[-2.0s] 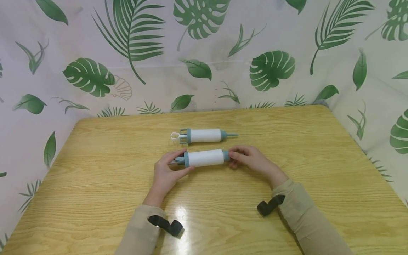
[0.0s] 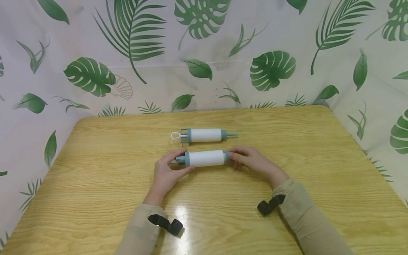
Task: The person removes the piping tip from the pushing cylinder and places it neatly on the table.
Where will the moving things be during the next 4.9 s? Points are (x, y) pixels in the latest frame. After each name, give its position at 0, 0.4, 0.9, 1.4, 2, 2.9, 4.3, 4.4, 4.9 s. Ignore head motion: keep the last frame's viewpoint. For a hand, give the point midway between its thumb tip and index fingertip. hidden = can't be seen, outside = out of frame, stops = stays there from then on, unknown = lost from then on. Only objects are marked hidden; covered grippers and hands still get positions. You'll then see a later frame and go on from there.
white piping cylinder with plunger: (205, 158) (205, 158) (201, 157) (196, 158) (197, 158) (196, 154) (195, 144) stops
teal screw collar: (228, 156) (228, 155) (230, 154) (229, 153) (229, 154) (229, 154) (214, 165) (214, 165) (209, 164)
long teal piping tip: (237, 155) (237, 153) (237, 152) (237, 151) (237, 152) (237, 153) (224, 163) (224, 163) (216, 164)
left hand: (198, 155) (198, 155) (194, 155) (191, 156) (191, 155) (188, 152) (219, 163) (219, 163) (215, 161)
right hand: (232, 153) (232, 152) (234, 151) (234, 151) (233, 151) (233, 151) (220, 162) (219, 163) (222, 161)

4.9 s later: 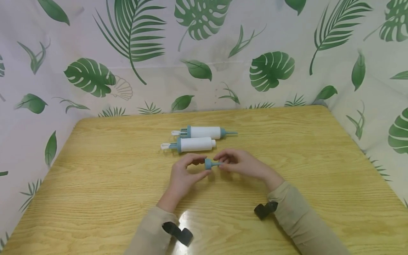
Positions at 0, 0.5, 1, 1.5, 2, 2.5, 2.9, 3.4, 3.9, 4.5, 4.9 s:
teal screw collar: (208, 164) (205, 162) (206, 163) (208, 164) (208, 164) (210, 165) (212, 163) (216, 162) (225, 155) (241, 145) (244, 143)
long teal piping tip: (215, 164) (215, 162) (214, 162) (212, 164) (203, 165) (204, 166) (205, 164) (205, 162) (207, 156) (222, 143) (227, 140)
left hand: (215, 161) (212, 159) (213, 160) (214, 161) (214, 160) (215, 163) (213, 160) (207, 157) (209, 154) (222, 142) (226, 140)
right hand: (222, 160) (225, 159) (223, 159) (220, 161) (218, 160) (218, 162) (219, 160) (221, 159) (231, 153) (245, 143) (248, 141)

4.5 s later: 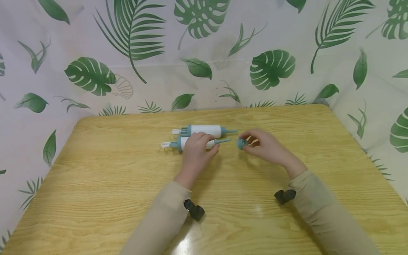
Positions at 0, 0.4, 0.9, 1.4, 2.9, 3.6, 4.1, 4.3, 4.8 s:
teal screw collar: (223, 131) (223, 131) (223, 131) (223, 131) (223, 131) (223, 130) (224, 127) (225, 124) (223, 122)
long teal piping tip: (232, 132) (232, 132) (232, 132) (232, 132) hidden hidden (230, 127) (233, 125) (232, 123)
left hand: (222, 141) (226, 139) (228, 140) (229, 143) (211, 125) (208, 128) (208, 124) (208, 122) (204, 126)
right hand: (245, 142) (248, 140) (246, 141) (244, 143) (226, 129) (226, 130) (226, 126) (227, 124) (226, 122)

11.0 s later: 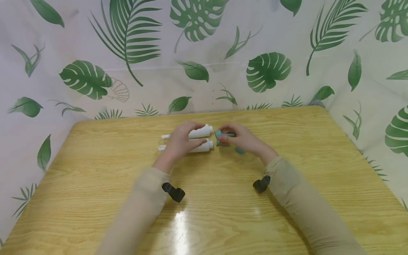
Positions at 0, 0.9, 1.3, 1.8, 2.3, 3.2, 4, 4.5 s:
teal screw collar: (219, 134) (213, 140) (207, 141) (207, 143) (211, 144) (214, 145) (216, 142) (216, 142)
long teal piping tip: (228, 135) (223, 140) (215, 142) (216, 144) (217, 144) (207, 145) stops
left hand: (211, 132) (220, 141) (214, 139) (212, 142) (216, 143) (217, 143) stops
right hand: (223, 134) (218, 141) (224, 143) (226, 143) (224, 143) (221, 142) (224, 138) (225, 138)

